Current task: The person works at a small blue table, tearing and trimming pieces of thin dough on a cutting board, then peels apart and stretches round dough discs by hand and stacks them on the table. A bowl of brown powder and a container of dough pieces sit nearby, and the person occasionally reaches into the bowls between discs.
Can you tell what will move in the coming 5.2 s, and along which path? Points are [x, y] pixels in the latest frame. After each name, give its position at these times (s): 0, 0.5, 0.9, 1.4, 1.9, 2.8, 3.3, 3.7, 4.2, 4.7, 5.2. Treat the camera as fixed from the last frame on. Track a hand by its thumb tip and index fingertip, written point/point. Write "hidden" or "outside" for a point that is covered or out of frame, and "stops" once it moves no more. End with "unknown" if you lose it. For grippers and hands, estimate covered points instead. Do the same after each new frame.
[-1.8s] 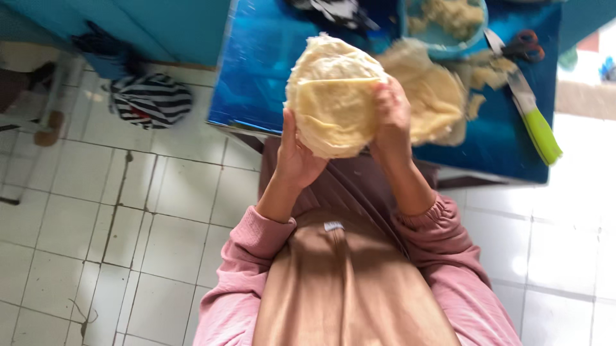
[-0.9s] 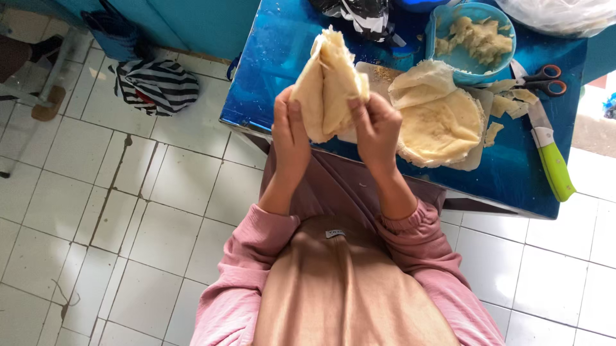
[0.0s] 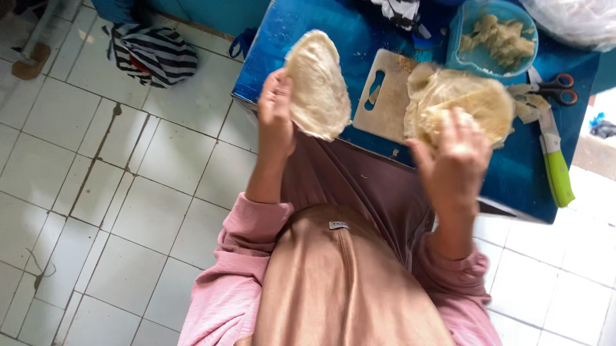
round thin dough wrapper: [317, 86] [329, 75] [342, 72] [346, 93] [357, 107] [419, 112] [488, 126] [463, 112] [387, 95] [384, 111] [342, 111]
bumpy round dough wrappers: hidden hidden hidden [399, 82] [445, 97] stops
pale round dough wrapper: hidden hidden hidden hidden hidden [391, 102] [306, 64] [373, 61] stops
left hand: [284, 75]/[296, 65] [327, 107]/[315, 72] [335, 107]/[328, 76] [331, 81]/[346, 81] [339, 97]/[350, 95] [376, 120]/[383, 118] [285, 64]/[294, 57] [379, 123]/[379, 84] [374, 120]/[374, 80] [366, 115]/[380, 88] [306, 94]/[326, 88]
right hand: [411, 141]/[444, 113] [346, 109]/[343, 110] [334, 104]/[347, 92] [413, 99]/[410, 87] [476, 120]/[510, 96] [421, 127]/[431, 112] [543, 132]/[549, 112] [456, 126]/[465, 134] [391, 117]/[382, 112] [412, 121]/[411, 119] [407, 122]/[400, 110]

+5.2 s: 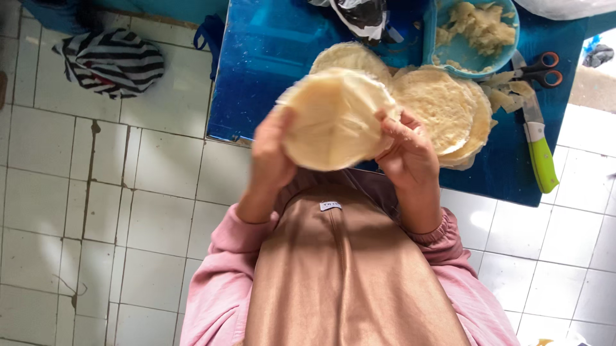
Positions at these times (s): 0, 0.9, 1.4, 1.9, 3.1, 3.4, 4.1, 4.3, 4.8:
round thin dough wrapper: [322, 120] [170, 155] [246, 99] [256, 112] [295, 105] [313, 119] [314, 122] [312, 123] [301, 128]
translucent round dough wrapper: hidden [259, 119] [245, 96] stops
creased round dough wrappers: hidden hidden hidden [274, 94] [389, 77] stops
left hand: [283, 110]/[302, 97] [121, 169]/[136, 141] [224, 128]/[247, 130] [243, 119]/[248, 103] [284, 131]/[281, 110] [310, 141]/[302, 132] [299, 139]/[301, 133] [308, 142]/[308, 138] [306, 142]/[296, 121]
right hand: [390, 122]/[382, 108] [301, 80]/[296, 75] [248, 151]/[238, 126] [292, 85]/[287, 85] [315, 133]/[316, 127] [332, 137]/[324, 129] [331, 129]/[328, 126] [333, 125]/[328, 116] [324, 129]/[323, 125]

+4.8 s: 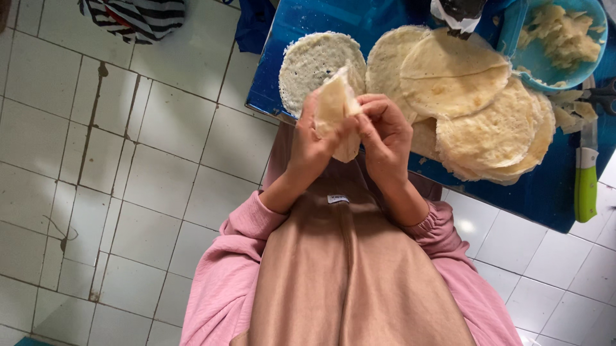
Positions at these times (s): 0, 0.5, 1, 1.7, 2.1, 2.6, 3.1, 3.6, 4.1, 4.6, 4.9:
round thin dough wrapper: [338, 111] [237, 102] [279, 170] [272, 115] [301, 82] [327, 100] [330, 106] [323, 111] [365, 121] [401, 122] [430, 115]
translucent round dough wrapper: hidden [335, 92] [326, 130] [325, 71] stops
left hand: [342, 127]/[332, 103] [185, 113]/[194, 92] [318, 140]/[331, 122] [294, 55]/[277, 64] [336, 128]/[320, 95] [347, 117]/[340, 110] [343, 129]/[337, 122] [329, 129]/[331, 126] [305, 116]/[304, 91] [400, 140]/[398, 110] [414, 168]/[429, 137]
right hand: [363, 117]/[363, 112] [404, 88]/[388, 72] [348, 104]/[342, 92] [354, 46]/[368, 25] [340, 85]/[335, 79] [355, 123]/[359, 107] [359, 119]/[359, 115] [345, 133]/[344, 129] [406, 124]/[401, 116] [463, 137]/[475, 134] [436, 148]/[438, 143]

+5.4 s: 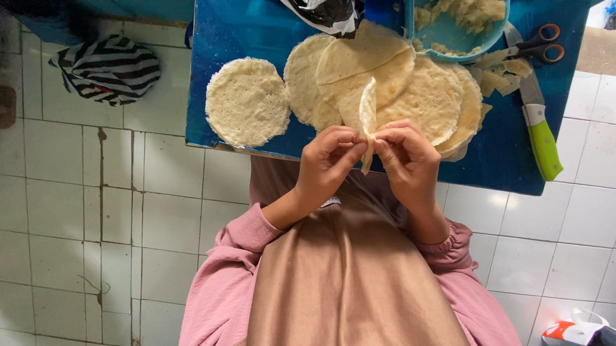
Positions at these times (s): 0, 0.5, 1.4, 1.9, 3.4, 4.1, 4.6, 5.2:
round thin dough wrapper: [367, 122] [368, 127] [370, 129] [370, 129] [476, 105] [462, 106] [419, 117] [321, 119]
round thin dough wrapper: hidden hidden hidden hidden [216, 99] [264, 103] [245, 101] [245, 101]
left hand: [363, 149]/[363, 141] [354, 143]/[359, 139] [364, 147]/[361, 142] [365, 141]/[369, 123] [231, 89]/[233, 84] [244, 72]/[240, 73] [258, 85]/[246, 72] [285, 120]/[324, 93]
right hand: [378, 142]/[377, 137] [371, 149]/[369, 145] [376, 143]/[380, 140] [376, 143]/[388, 122] [509, 104]/[516, 78] [494, 110]/[500, 92] [445, 111]/[445, 109] [316, 146]/[321, 127]

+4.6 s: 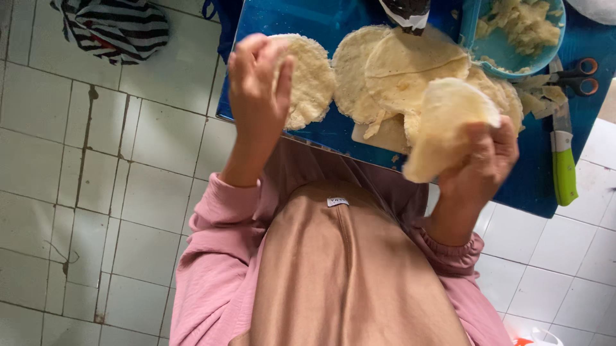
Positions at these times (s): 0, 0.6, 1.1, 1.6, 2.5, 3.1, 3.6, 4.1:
round thin dough wrapper: [450, 127] [352, 113] [336, 118] [370, 120] [364, 101] [352, 115] [356, 114] [357, 115]
left hand: [296, 66]/[289, 50] [318, 108]/[358, 87] [308, 89]/[346, 87] [319, 100]/[330, 77] [336, 116]/[352, 89] [342, 130]/[339, 119] [335, 134]/[340, 133] [342, 137]/[343, 137]
right hand: [479, 124]/[478, 122] [341, 139]/[351, 121] [348, 155]/[349, 144] [385, 129]/[388, 128] [353, 133]/[353, 130] [354, 138]/[356, 134] [347, 142]/[349, 135] [349, 142]/[353, 134]

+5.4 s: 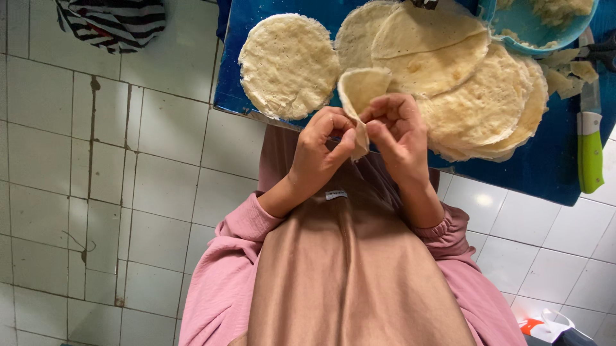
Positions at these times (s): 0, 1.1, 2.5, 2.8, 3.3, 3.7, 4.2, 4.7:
round thin dough wrapper: [361, 104] [284, 102] [236, 128] [227, 115] [262, 98] [288, 73] stops
creased round dough wrappers: [430, 49] [430, 49] [430, 49] [430, 49] [430, 49] [430, 49] [439, 43] [354, 80]
translucent round dough wrapper: hidden [366, 96] [304, 66] [303, 64] [303, 64] hidden hidden hidden
left hand: [348, 132]/[348, 131] [255, 92]/[275, 77] [274, 61]/[268, 64] [256, 42]/[249, 38] [284, 78]/[282, 43] [280, 48]/[272, 43] [303, 62]/[291, 45] [347, 82]/[356, 66]
right hand: [374, 124]/[379, 108] [412, 95]/[402, 78] [334, 41]/[337, 42] [329, 29]/[335, 20] [329, 79]/[324, 52] [331, 34]/[335, 31] [406, 60]/[419, 54] [365, 100]/[364, 93]

